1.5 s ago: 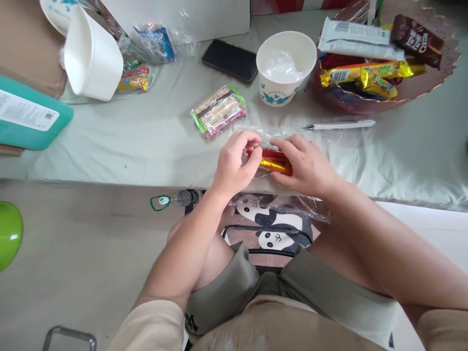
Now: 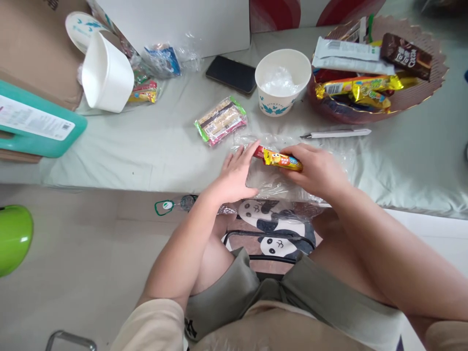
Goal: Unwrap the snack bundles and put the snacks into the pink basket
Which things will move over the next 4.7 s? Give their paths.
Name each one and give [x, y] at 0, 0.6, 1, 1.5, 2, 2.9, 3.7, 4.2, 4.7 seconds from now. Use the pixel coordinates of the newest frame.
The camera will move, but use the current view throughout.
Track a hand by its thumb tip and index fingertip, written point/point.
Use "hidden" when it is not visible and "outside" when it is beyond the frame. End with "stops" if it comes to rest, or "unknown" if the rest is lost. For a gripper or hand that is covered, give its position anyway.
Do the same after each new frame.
red and yellow snack bars: [276, 159] [319, 108] [397, 44] [377, 78] [378, 72] [385, 83] stops
clear plastic wrap sheet: [278, 183] [283, 172] [277, 161] [284, 163] [280, 163] [290, 171] [280, 165] [285, 172] [289, 171]
left hand: [254, 190]/[261, 142] [287, 146]/[290, 125] [315, 141]/[322, 133] [313, 142]/[319, 136] [312, 144]/[318, 137] [298, 137]/[305, 131] [232, 139]/[232, 137] [259, 147]/[235, 112] [246, 112]/[240, 122]
right hand: [286, 168]/[278, 156] [320, 126]/[311, 109] [388, 76]/[406, 42] [395, 98]/[387, 72] [399, 84]/[391, 78] [309, 150]/[317, 130] [335, 134]/[338, 126] [382, 145]/[385, 153] [364, 127]/[368, 128]

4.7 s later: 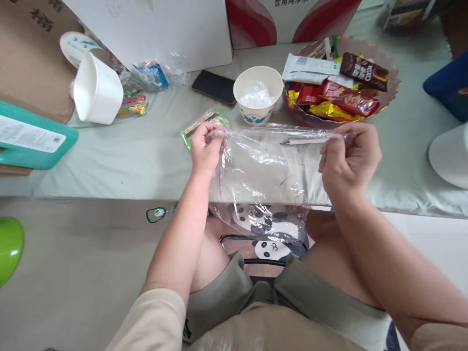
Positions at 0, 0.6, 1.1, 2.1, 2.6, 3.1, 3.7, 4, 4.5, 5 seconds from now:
clear plastic wrap sheet: [266, 177] [254, 183] [257, 176] [273, 165] [265, 172] [264, 182] [246, 179] [253, 174] [258, 167] [268, 167]
left hand: [225, 124]/[221, 133] [200, 122]/[196, 131] [193, 119]/[189, 124] [219, 135]/[206, 139] [219, 138]/[212, 142] [221, 136]/[215, 141] [212, 136]/[202, 140] [203, 137]/[194, 142] [192, 127]/[199, 133] [216, 144]/[208, 126]
right hand: [327, 137]/[330, 137] [291, 151]/[298, 153] [286, 162]/[294, 160] [306, 146]/[319, 145] [288, 187]/[319, 147] [307, 169]/[309, 171] [281, 179]/[282, 175] [286, 162]/[301, 155] [293, 155]/[308, 152] unknown

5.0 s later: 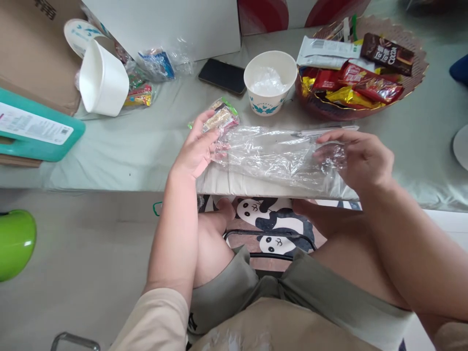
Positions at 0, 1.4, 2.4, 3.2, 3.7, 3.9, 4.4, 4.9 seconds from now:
clear plastic wrap sheet: [278, 158] [265, 183] [274, 144] [273, 143] [265, 152] [263, 159] [265, 174] [270, 161]
left hand: [225, 134]/[217, 116] [240, 148]/[239, 115] [264, 149]/[262, 149] [253, 147]/[258, 147] [248, 147]/[256, 148] [241, 139]/[246, 139] [249, 152]/[250, 157] [243, 133]/[247, 119]

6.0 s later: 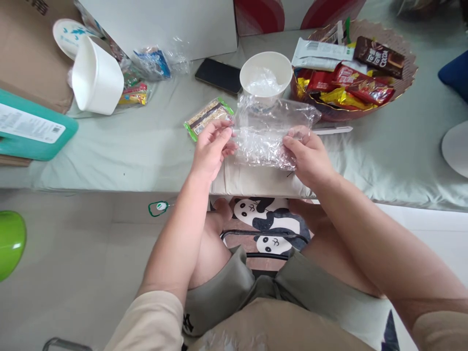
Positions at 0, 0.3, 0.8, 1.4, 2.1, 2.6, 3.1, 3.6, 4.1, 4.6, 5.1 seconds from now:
clear plastic wrap sheet: [269, 134] [270, 134] [272, 132] [271, 130] [264, 137] [259, 142] [260, 144] [262, 143] [264, 139] stops
left hand: [236, 130]/[232, 133] [246, 136]/[244, 154] [247, 148]/[244, 143] [246, 143]/[238, 134] [247, 149]/[230, 149] [241, 135]/[230, 130] [244, 141]/[229, 145] [239, 132]/[218, 138] [247, 139]/[237, 143] [244, 134]/[239, 136] [245, 148]/[231, 145]
right hand: [280, 139]/[290, 138] [276, 137]/[291, 137] [276, 136]/[289, 137] [279, 133]/[290, 137] [271, 139]/[284, 141] [267, 147]/[278, 146] [267, 145]/[280, 145] [270, 143]/[281, 144] [271, 141]/[284, 142] stops

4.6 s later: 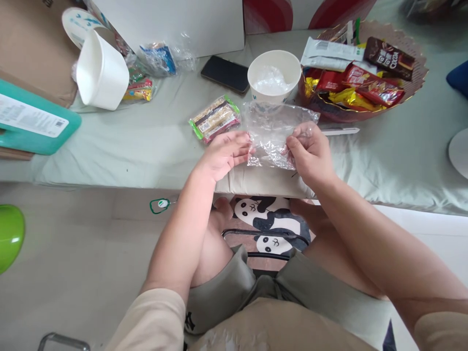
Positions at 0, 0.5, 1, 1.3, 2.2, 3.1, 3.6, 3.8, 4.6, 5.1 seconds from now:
clear plastic wrap sheet: [276, 135] [273, 136] [271, 138] [272, 136] [264, 146] [265, 139] [260, 146] [264, 164] [269, 150] [272, 142]
left hand: [251, 133]/[245, 135] [251, 146]/[237, 144] [250, 145]/[232, 148] [251, 139]/[227, 142] [248, 131]/[247, 131] [243, 139]/[243, 134] [244, 144]/[236, 135] [253, 160]/[252, 132] [268, 153]/[272, 137] [279, 141]/[271, 140]
right hand: [281, 137]/[293, 139] [280, 139]/[292, 140] [277, 139]/[289, 142] [276, 138]/[290, 141] [272, 150]/[283, 146] [286, 136]/[289, 135] [279, 150]/[285, 148] [283, 145]/[283, 139] [270, 159]/[268, 152] [275, 143]/[276, 135]

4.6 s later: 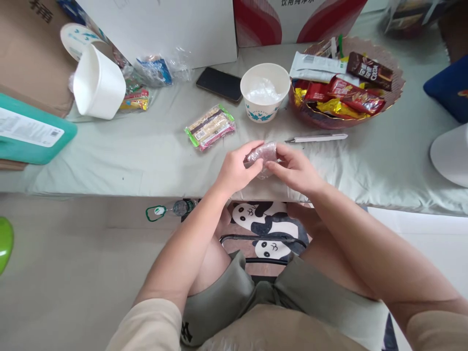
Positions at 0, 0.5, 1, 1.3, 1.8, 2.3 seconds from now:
clear plastic wrap sheet: [263, 157] [266, 149] [260, 148] [261, 151] [273, 150] [257, 149]
left hand: [262, 160]/[266, 144] [271, 148]/[265, 147] [271, 151]/[257, 140] [268, 146]/[263, 147] [271, 163]/[269, 148] [253, 132]/[249, 148]
right hand: [264, 165]/[262, 158] [268, 150]/[270, 142] [268, 154]/[271, 155] [270, 155]/[275, 153] [274, 143]/[280, 145] [259, 159]/[261, 150]

